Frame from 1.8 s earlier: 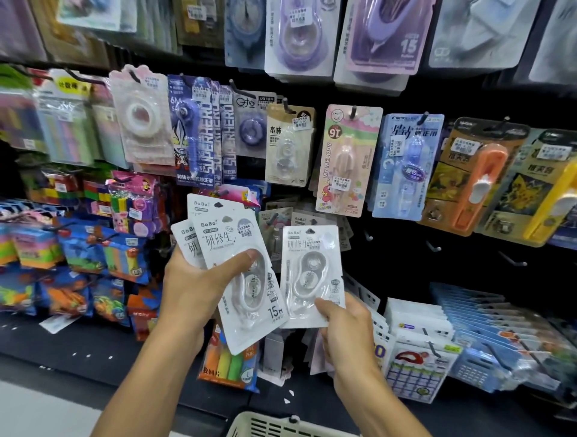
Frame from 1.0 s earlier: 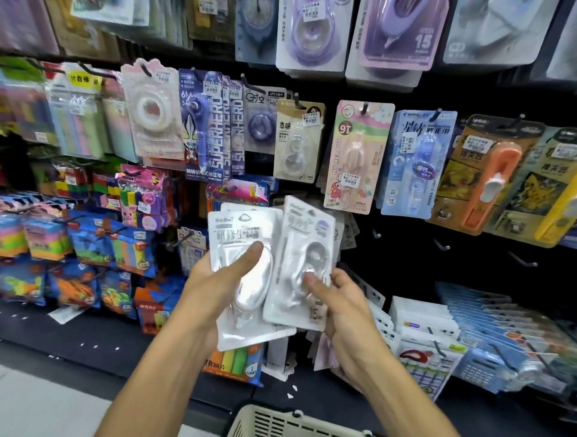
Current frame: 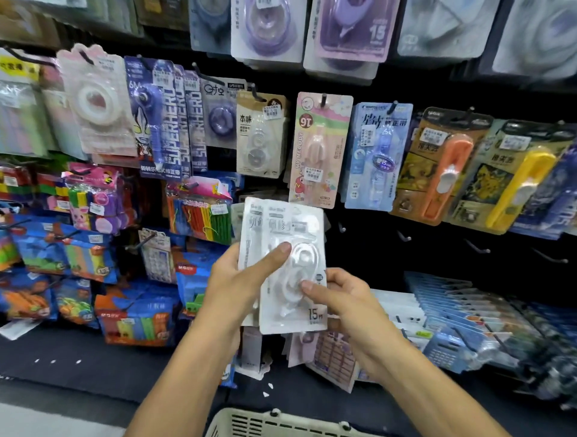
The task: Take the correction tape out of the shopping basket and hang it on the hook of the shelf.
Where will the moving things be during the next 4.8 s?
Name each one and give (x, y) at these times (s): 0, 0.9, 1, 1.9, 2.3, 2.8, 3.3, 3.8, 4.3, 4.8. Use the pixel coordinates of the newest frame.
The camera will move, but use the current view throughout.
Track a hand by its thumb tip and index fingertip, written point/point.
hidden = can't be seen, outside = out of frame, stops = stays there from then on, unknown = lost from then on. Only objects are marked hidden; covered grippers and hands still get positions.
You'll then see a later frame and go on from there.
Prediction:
white correction tape pack: (253, 248) (345, 266) (353, 269) hidden hidden hidden hidden hidden hidden hidden
left hand: (288, 250)/(279, 239) (330, 257)/(317, 240) (322, 260)/(305, 234) outside outside outside outside outside/(199, 436) outside/(236, 425) outside
right hand: (299, 285)/(303, 279) (348, 272)/(350, 259) (352, 273)/(356, 258) outside outside outside outside outside (275, 421)/(278, 418) outside

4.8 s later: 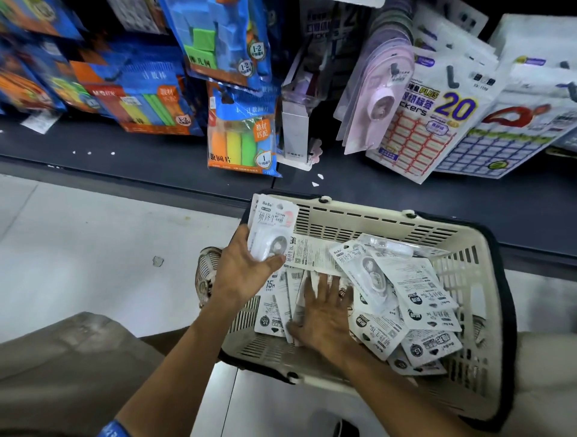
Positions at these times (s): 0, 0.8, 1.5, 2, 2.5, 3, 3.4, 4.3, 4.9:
white correction tape pack: hidden (334, 286) (448, 212) (463, 124) (459, 174) (403, 136) (480, 241) (444, 182) outside
white correction tape pack: (271, 236) (271, 240) (385, 96) (379, 18) outside outside outside outside hidden
left hand: (284, 258)/(262, 238) (286, 254)/(263, 233) (464, 108)/(467, 123) (508, 81)/(436, 52) outside/(462, 20) outside outside (446, 32)/(494, 21) unknown
right hand: (287, 321)/(311, 273) (335, 268)/(343, 272) outside/(547, 81) outside outside outside outside unknown

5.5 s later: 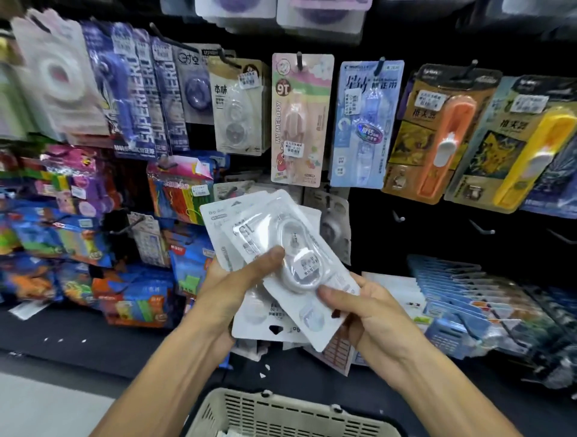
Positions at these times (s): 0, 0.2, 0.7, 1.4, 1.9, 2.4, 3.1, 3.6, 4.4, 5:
white correction tape pack: (296, 266) (319, 268) (391, 341) (344, 349) (334, 261) (329, 221) (329, 221) hidden hidden hidden
white correction tape pack: (263, 314) (316, 343) (293, 285) (298, 264) (255, 256) (276, 270) (317, 324) (373, 250) (334, 247) hidden
white correction tape pack: (223, 230) (229, 242) (244, 271) (259, 260) (196, 237) (225, 243) (273, 272) (236, 266) (249, 274) (324, 268)
white correction tape pack: hidden hidden hidden hidden hidden hidden hidden (272, 267) (250, 270) (232, 272)
left hand: (292, 268)/(276, 240) (322, 331)/(311, 282) (302, 340)/(289, 281) (322, 321)/(304, 276) (262, 264)/(243, 233) (292, 283)/(264, 247) (285, 331)/(279, 281) (258, 266)/(243, 247) (269, 275)/(258, 256) (255, 271)/(246, 256)
right hand: (319, 290)/(311, 277) (366, 262)/(356, 257) (392, 272)/(392, 272) (333, 269)/(362, 238) (341, 258)/(337, 252) (301, 293)/(309, 273) (351, 310)/(341, 289) (395, 241)/(390, 243) (331, 293)/(350, 274) (335, 258)/(326, 253)

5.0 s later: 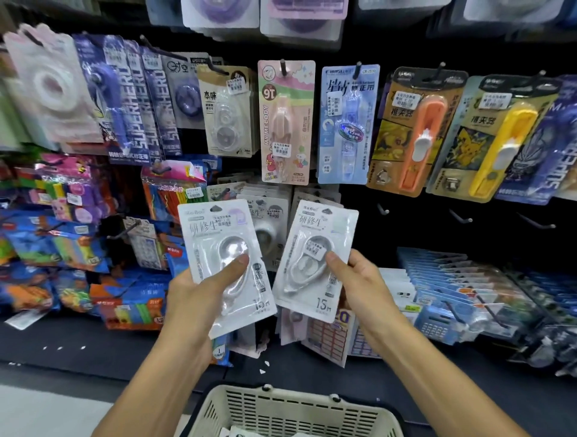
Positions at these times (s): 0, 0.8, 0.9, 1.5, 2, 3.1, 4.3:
white correction tape pack: (314, 259) (326, 228) hidden hidden hidden hidden hidden
white correction tape pack: (228, 266) (282, 263) (304, 252) (318, 219) stops
left hand: (250, 264)/(241, 252) (286, 249)/(288, 244) (289, 239)/(290, 245) (275, 270)/(278, 226) (256, 319)/(264, 271) outside (220, 369)/(228, 372)
right hand: (324, 251)/(316, 247) (281, 277)/(283, 267) (301, 259)/(300, 258) (315, 221)/(336, 229) (327, 322)/(326, 314) outside (361, 377)/(353, 377)

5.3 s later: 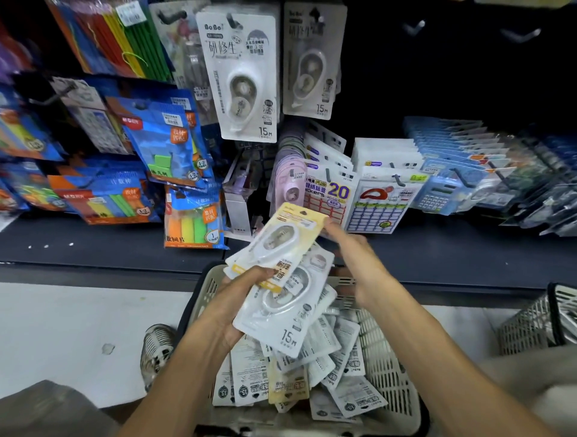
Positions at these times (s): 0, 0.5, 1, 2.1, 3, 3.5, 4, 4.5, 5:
yellow correction tape pack: (278, 245) (300, 213) (354, 140) outside stops
white correction tape pack: (287, 302) (293, 302) (249, 235) (268, 104) hidden hidden hidden hidden hidden
white correction tape pack: hidden (246, 241) (177, 164) outside outside (327, 54) outside stops
white correction tape pack: hidden hidden hidden hidden hidden hidden (287, 116) (281, 108) (299, 106)
white correction tape pack: (234, 227) (236, 221) (160, 162) (106, 16) (264, 155) (206, 91) (229, 108) (265, 127) (245, 151)
left hand: (278, 279)/(276, 266) (282, 276)/(273, 239) (223, 214)/(213, 182) (203, 62)/(184, 44) (283, 129)/(278, 103) (214, 92)/(201, 51) (244, 71)/(258, 62) (273, 10)/(315, 78) (258, 77)/(252, 114)
right hand: (320, 220)/(329, 233) (314, 239)/(325, 224) (372, 180)/(381, 151) (286, 105)/(288, 103) (322, 77)/(316, 73) (331, 69)/(338, 43) (306, 92)/(303, 92) (308, 90)/(291, 118) (319, 78)/(307, 97)

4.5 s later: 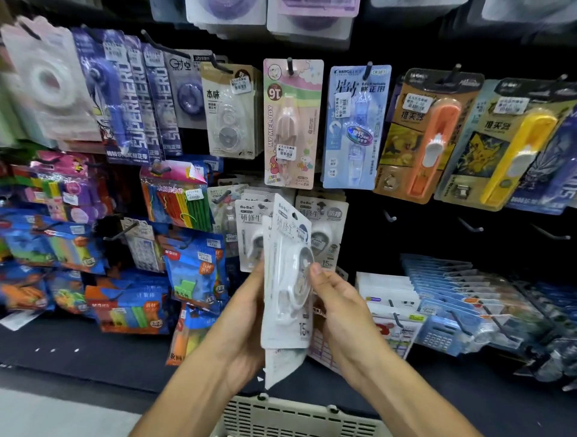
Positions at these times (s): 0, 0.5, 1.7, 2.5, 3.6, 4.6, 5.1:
yellow correction tape pack: (312, 212) (312, 212) (312, 212) (318, 225) (417, 261) (413, 268) (383, 234)
white correction tape pack: (289, 275) (303, 276) (338, 275) (265, 275) (297, 279) (295, 281) (322, 254)
white correction tape pack: (275, 306) (258, 309) (257, 284) (229, 307) (260, 312) (258, 318) (280, 286)
left hand: (286, 243)/(314, 266) (274, 261)/(267, 277) (269, 267)/(252, 243) (261, 255)/(244, 234) (301, 262)/(278, 239) (300, 265)/(279, 241) (298, 263)/(283, 239)
right hand: (309, 267)/(297, 279) (318, 261)/(309, 267) (347, 246)/(339, 255) (334, 217)/(333, 217) (432, 233)/(423, 247) (428, 233)/(422, 247) (328, 264)/(330, 254)

